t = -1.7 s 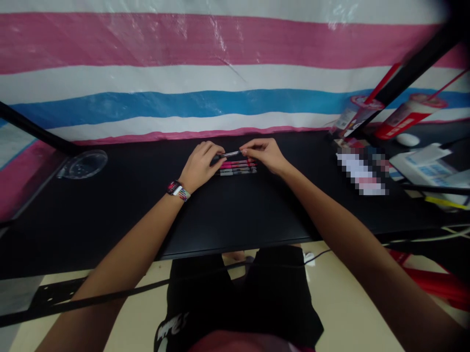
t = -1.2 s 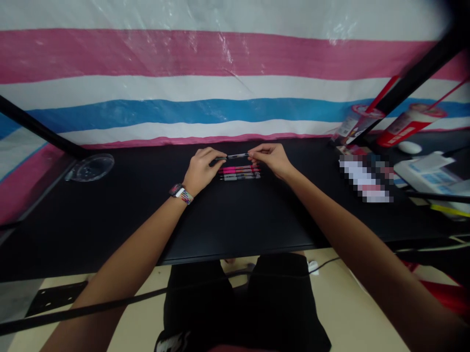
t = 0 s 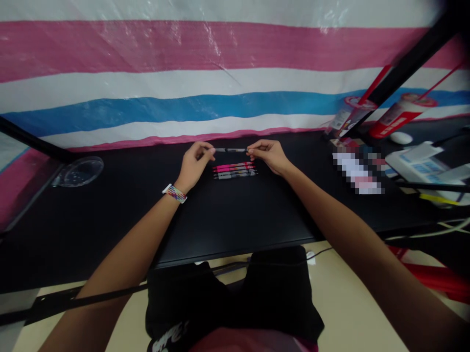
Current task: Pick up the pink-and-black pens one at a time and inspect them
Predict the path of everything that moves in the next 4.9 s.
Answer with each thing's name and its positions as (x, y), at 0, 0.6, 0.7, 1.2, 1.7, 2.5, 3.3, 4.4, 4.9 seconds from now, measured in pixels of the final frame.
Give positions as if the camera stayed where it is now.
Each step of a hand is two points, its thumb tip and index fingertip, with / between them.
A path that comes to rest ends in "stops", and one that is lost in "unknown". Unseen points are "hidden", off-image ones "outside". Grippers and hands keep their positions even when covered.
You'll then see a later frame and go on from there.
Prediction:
right hand: (248, 152)/(248, 149) (248, 152)/(249, 149) (247, 152)/(249, 149) (253, 148)/(254, 144) (256, 144)/(258, 141) (249, 152)/(249, 148) (248, 152)/(249, 148) (253, 140)/(241, 143) (252, 142)/(245, 140)

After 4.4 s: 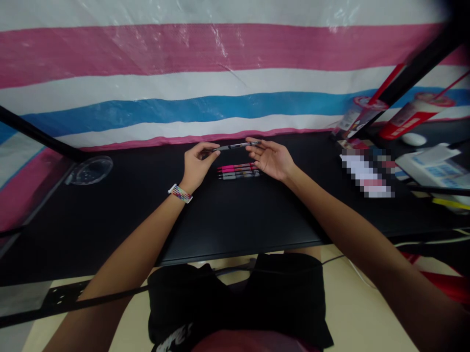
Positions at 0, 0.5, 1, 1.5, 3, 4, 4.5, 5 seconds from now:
black pen with clear barrel: (236, 146) (235, 146) (237, 146) (236, 146) (237, 162) stops
black pen with clear barrel: (239, 177) (239, 177) (239, 177) (239, 177) (239, 177) (236, 164) (237, 153) (236, 154)
left hand: (220, 151)/(219, 147) (222, 153)/(221, 148) (222, 153)/(221, 150) (221, 153)/(220, 149) (222, 161)/(226, 162) (234, 164)/(235, 162) (224, 155)/(226, 155) (223, 156)/(224, 161)
right hand: (258, 141)/(246, 143) (258, 142)/(250, 141) (259, 140)/(254, 139) (257, 142)/(252, 141) (250, 162)/(248, 163) (242, 167)/(240, 166) (250, 150)/(250, 149) (249, 151)/(248, 149)

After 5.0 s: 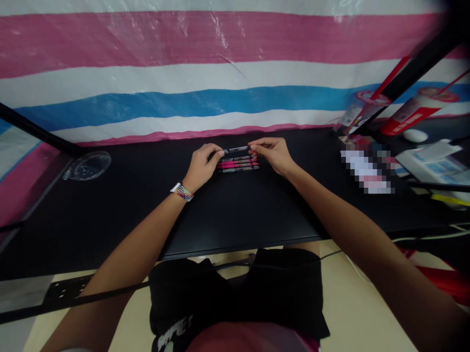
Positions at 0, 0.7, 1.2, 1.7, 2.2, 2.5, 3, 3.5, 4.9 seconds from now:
left hand: (223, 151)/(224, 157) (226, 156)/(228, 159) (222, 149)/(220, 150) (219, 149)/(217, 150) (214, 146)/(214, 147) (212, 146)/(211, 142) (217, 149)/(218, 150) (218, 145)/(218, 140) (221, 148)/(223, 146)
right hand: (249, 147)/(248, 145) (247, 150)/(248, 147) (253, 145)/(252, 143) (253, 144)/(254, 144) (255, 143)/(255, 142) (261, 141)/(260, 138) (253, 147)/(252, 143) stops

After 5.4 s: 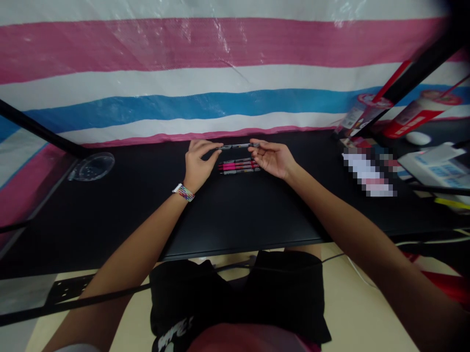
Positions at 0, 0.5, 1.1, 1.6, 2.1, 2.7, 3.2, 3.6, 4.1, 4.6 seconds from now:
black pen with clear barrel: (237, 146) (237, 145) (238, 149) (240, 148) (239, 147) (236, 150) (237, 148) (239, 151) (239, 155) (239, 157)
left hand: (221, 149)/(223, 146) (222, 150)/(223, 147) (224, 151)/(225, 150) (224, 155)/(225, 152) (226, 154)/(226, 152) (222, 149)/(222, 161) (228, 155)/(227, 149) (227, 154)/(227, 152) (225, 158)/(230, 157) (222, 159)/(229, 159)
right hand: (259, 146)/(250, 142) (258, 143)/(251, 141) (252, 146)/(250, 143) (261, 141)/(247, 141) (263, 137)/(249, 138) (250, 146)/(248, 144) (253, 144)/(250, 144) (252, 148)/(248, 146) (255, 154)/(247, 154) (257, 156)/(249, 156)

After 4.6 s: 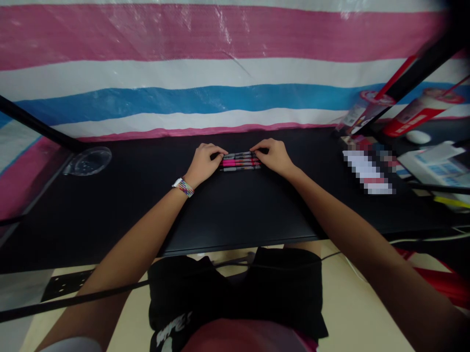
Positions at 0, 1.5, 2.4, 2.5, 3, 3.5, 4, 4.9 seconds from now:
black pen with clear barrel: (240, 168) (236, 156) (236, 148) (235, 147) (239, 145) (238, 144) (246, 137) (238, 144)
left hand: (222, 155)/(228, 155) (233, 158)/(234, 158) (222, 144)/(222, 157) (220, 141)/(220, 159) (224, 147)/(223, 151) (222, 144)/(220, 152) (216, 143)/(217, 140) (222, 148)/(220, 148)
right hand: (257, 152)/(249, 152) (241, 159)/(237, 158) (251, 148)/(251, 144) (250, 148)/(250, 143) (255, 145)/(255, 141) (257, 143)/(256, 140) (265, 138)/(264, 134) (256, 143)/(255, 140)

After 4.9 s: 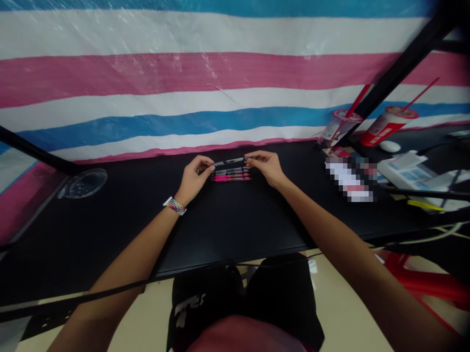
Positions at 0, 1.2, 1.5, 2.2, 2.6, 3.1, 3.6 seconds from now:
right hand: (245, 160)/(245, 157) (246, 163)/(246, 159) (246, 162)/(246, 159) (255, 156)/(243, 154) (250, 159)/(244, 156) (253, 153)/(244, 153) (250, 154)/(244, 153)

